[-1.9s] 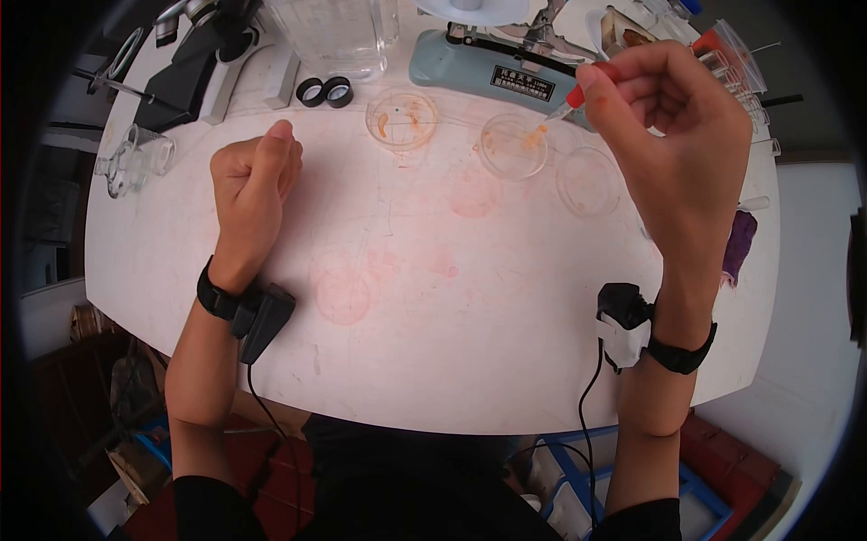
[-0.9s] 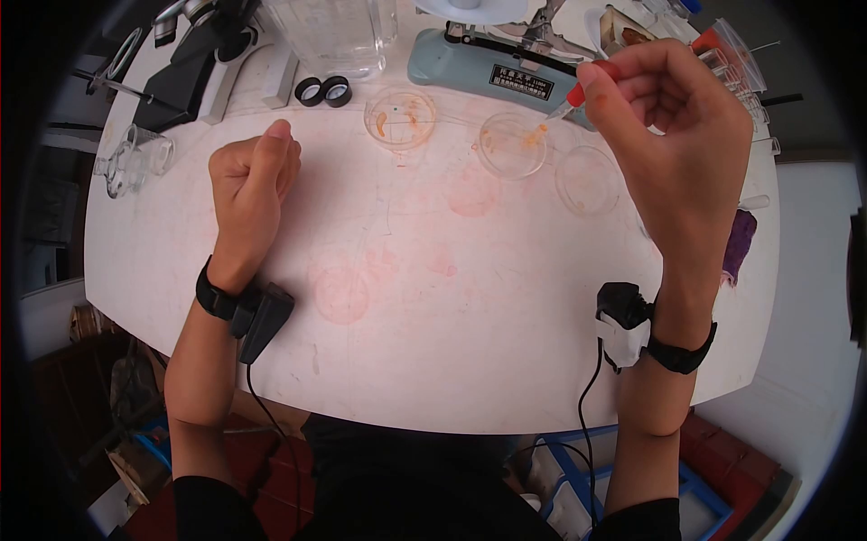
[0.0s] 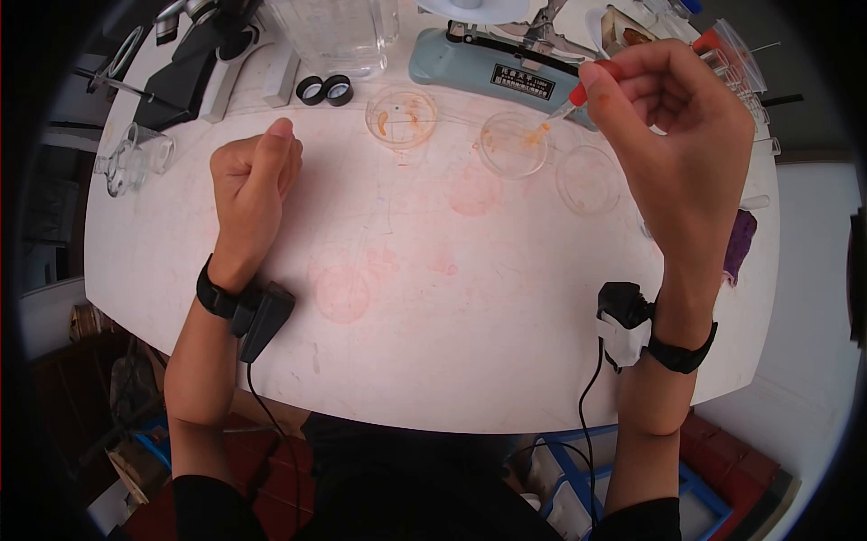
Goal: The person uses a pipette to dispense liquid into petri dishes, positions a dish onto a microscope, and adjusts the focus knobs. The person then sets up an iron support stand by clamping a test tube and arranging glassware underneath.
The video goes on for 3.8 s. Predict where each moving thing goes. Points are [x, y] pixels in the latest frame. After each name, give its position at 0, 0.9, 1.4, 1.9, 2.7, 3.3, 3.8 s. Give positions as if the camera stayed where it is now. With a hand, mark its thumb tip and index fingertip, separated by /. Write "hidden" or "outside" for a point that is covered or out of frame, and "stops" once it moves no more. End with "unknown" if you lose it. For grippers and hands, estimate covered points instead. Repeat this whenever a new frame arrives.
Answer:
glass dropper pipette with red bulb: [569, 103] [570, 103] [569, 103] [570, 104] [569, 104] [568, 103] [608, 81]
right hand: [583, 76]/[604, 74] [585, 78]/[606, 75] [584, 75]/[605, 73] [585, 75]/[606, 73] [585, 76]/[606, 74] [584, 78]/[605, 74] [651, 58]/[667, 57]

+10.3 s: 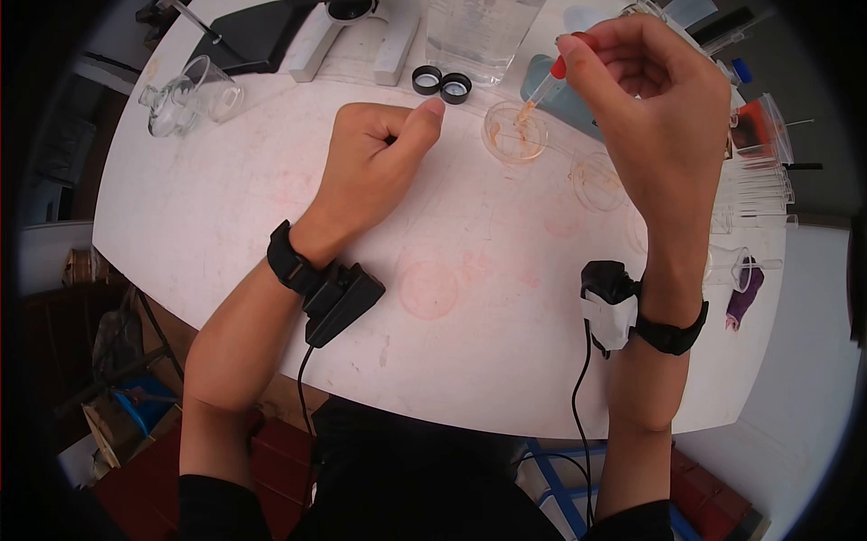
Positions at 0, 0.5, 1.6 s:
glass dropper pipette with red bulb: [553, 78] [552, 79] [751, 110]
right hand: [562, 48]/[584, 47] [561, 49]/[583, 48] [805, 113]/[801, 111]

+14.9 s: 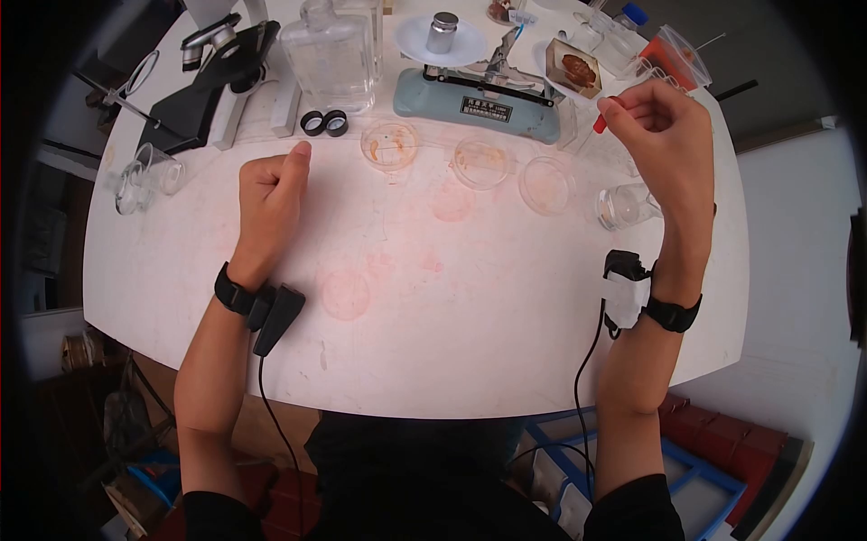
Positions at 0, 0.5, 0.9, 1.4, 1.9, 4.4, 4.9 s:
glass dropper pipette with red bulb: [592, 134] [590, 136] [590, 136] [614, 136] [719, 174] [647, 187] [644, 184]
right hand: [608, 105]/[618, 112] [606, 107]/[614, 113] [608, 106]/[617, 113] [635, 105]/[647, 116] [756, 152]/[757, 170] [677, 180]/[682, 170] [675, 155]/[682, 146]

